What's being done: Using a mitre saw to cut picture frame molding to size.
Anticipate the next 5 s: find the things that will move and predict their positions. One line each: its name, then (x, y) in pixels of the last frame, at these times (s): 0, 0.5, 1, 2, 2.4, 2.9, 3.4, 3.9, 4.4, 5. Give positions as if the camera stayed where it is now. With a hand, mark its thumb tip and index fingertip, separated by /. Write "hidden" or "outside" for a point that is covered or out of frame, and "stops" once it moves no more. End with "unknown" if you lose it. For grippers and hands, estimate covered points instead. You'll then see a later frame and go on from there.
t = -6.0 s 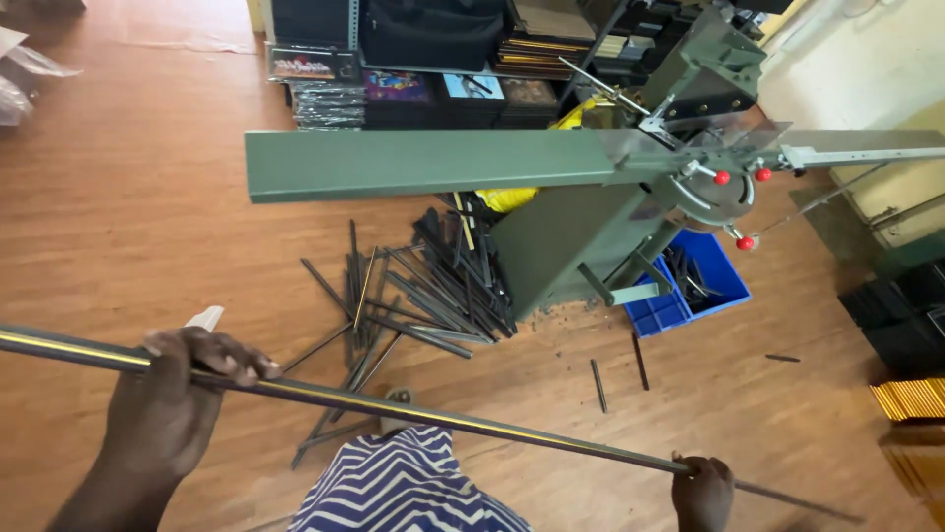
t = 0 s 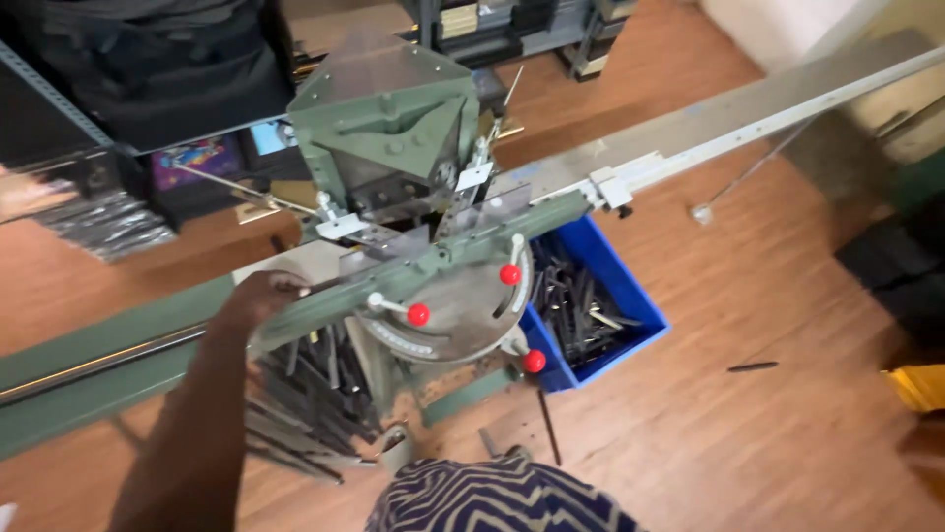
long black and gold frame molding strip: (162, 343) (130, 375) (113, 386) (179, 372) (186, 355) (183, 354) (180, 359) (179, 351) (185, 361) (190, 352)
left hand: (298, 294)/(300, 285) (276, 330)/(295, 321) (301, 325)/(308, 321) (300, 329)/(321, 318) (304, 325)/(299, 323) stops

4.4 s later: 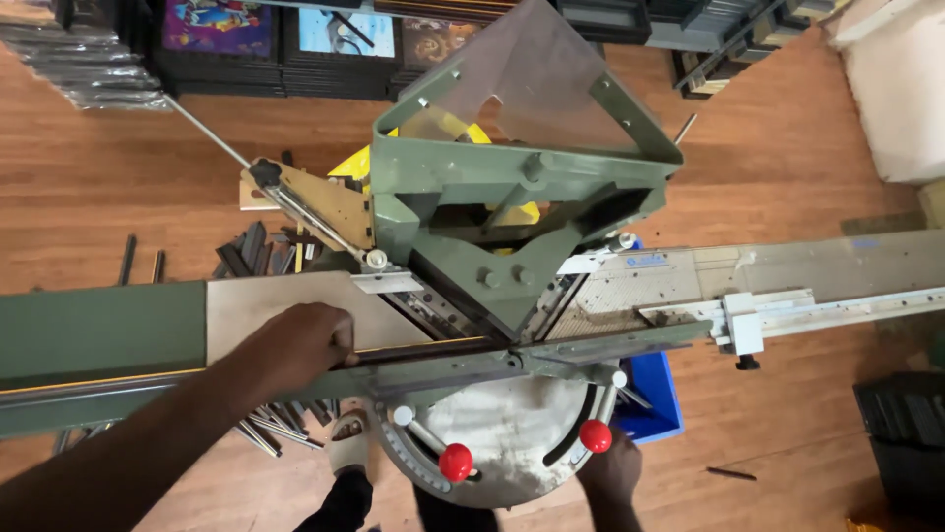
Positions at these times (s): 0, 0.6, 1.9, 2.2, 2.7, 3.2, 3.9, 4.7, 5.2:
long black and gold frame molding strip: (185, 378) (193, 372) (212, 347) (201, 385) (193, 387) (392, 349) (370, 358) (412, 357) (397, 357)
left hand: (342, 352)/(338, 352) (345, 348)/(339, 348) (400, 320)/(399, 316) (395, 357)/(396, 354) (352, 367)/(352, 357) (389, 346)/(416, 337) (350, 363)/(349, 351) (390, 343)/(395, 350) (378, 350)/(380, 354)
right hand: (582, 436)/(592, 436) (601, 409)/(606, 401) (533, 461)/(552, 456) (533, 463)/(550, 458) (534, 461)/(551, 461) (539, 460)/(555, 464) (552, 464)/(566, 456) (543, 465)/(558, 455) (557, 448)/(573, 449)

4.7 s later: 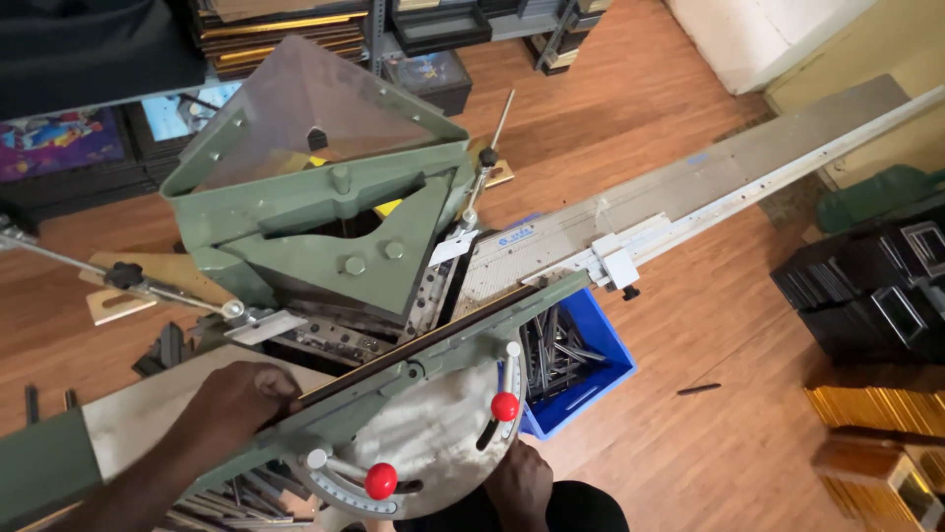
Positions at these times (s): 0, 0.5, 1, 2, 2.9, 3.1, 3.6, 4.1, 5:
long black and gold frame molding strip: (310, 400) (299, 406) (299, 404) (119, 484) (111, 487) (114, 477) (116, 501) (109, 501) (107, 498)
left hand: (282, 395)/(292, 401) (275, 407)/(280, 409) (275, 393)/(282, 399) (277, 401)/(288, 404) (275, 399)/(286, 403) (269, 398)/(283, 400) (274, 404)/(286, 406) (273, 404)/(287, 405) (267, 409)/(282, 406)
right hand: (492, 454)/(504, 439) (499, 433)/(514, 428) (507, 434)/(520, 430) (502, 431)/(515, 426) (510, 415)/(523, 412) (512, 404)/(522, 404) (505, 425)/(518, 427) (521, 408)/(527, 404) (520, 406)/(527, 400)

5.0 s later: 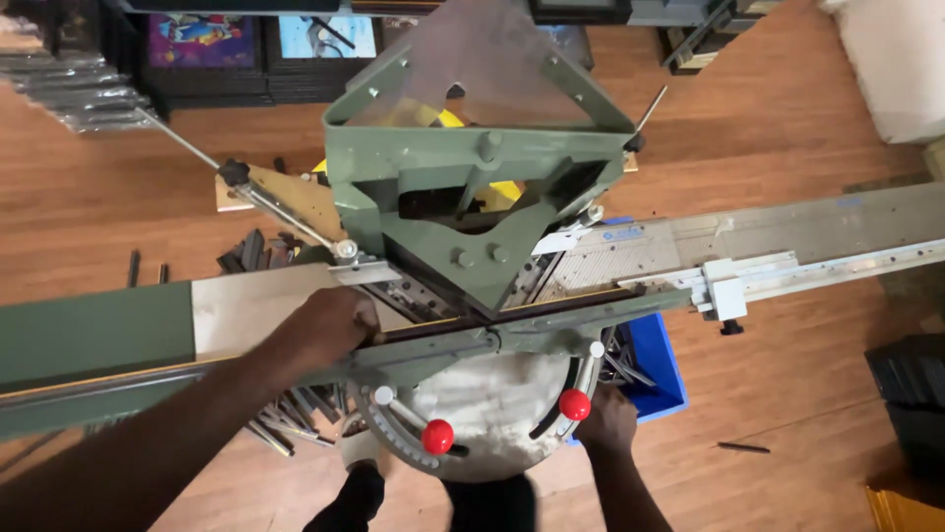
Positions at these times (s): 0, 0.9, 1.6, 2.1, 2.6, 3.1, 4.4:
long black and gold frame molding strip: (222, 366) (219, 361) (226, 357) (220, 358) (187, 352) (212, 349) (305, 342)
short mitred black molding piece: hidden (565, 300) (565, 300) (565, 300) (565, 300) (565, 300) (646, 388)
left hand: (361, 331)/(373, 333) (365, 328)/(374, 331) (365, 327)/(373, 331) (362, 328)/(368, 332) (358, 327)/(367, 318) (309, 339)/(307, 331) (265, 333)/(273, 326)
right hand: (577, 401)/(585, 397) (579, 393)/(589, 387) (575, 386)/(585, 377) (573, 383)/(585, 378) (520, 429)/(542, 430) (647, 357)/(650, 347) (631, 426)/(635, 424)

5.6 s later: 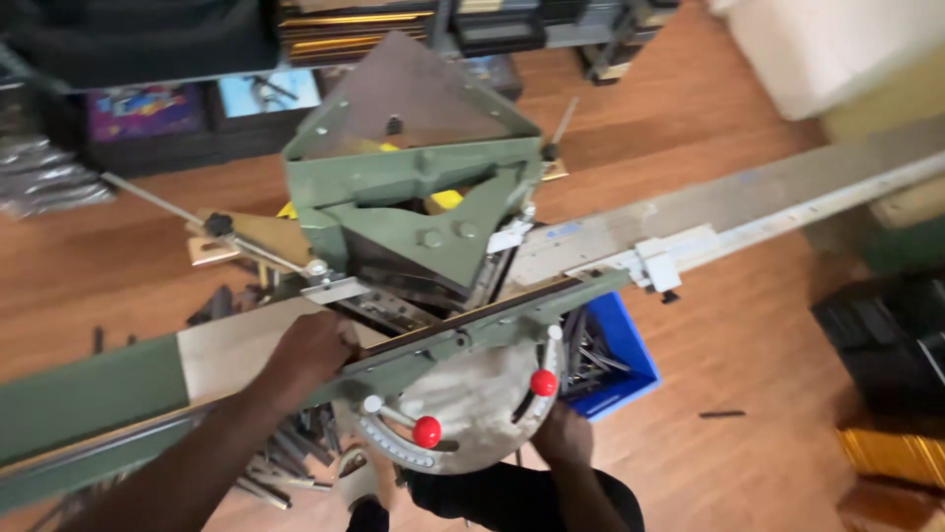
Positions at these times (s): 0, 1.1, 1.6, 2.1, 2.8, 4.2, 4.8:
long black and gold frame molding strip: (236, 405) (197, 412) (201, 402) (194, 406) (209, 403) (174, 398) (218, 382)
short mitred black molding piece: hidden hidden hidden hidden (534, 303) (516, 288) (719, 281)
left hand: (352, 350)/(350, 352) (347, 350)/(347, 355) (351, 342)/(354, 347) (348, 347)/(343, 352) (341, 351)/(346, 355) (230, 386)/(233, 376) (364, 340)/(363, 333)
right hand: (530, 418)/(545, 417) (544, 396)/(555, 393) (542, 403)/(555, 402) (550, 386)/(560, 378) (548, 377)/(555, 361) (576, 299)/(559, 270) (632, 323)/(647, 325)

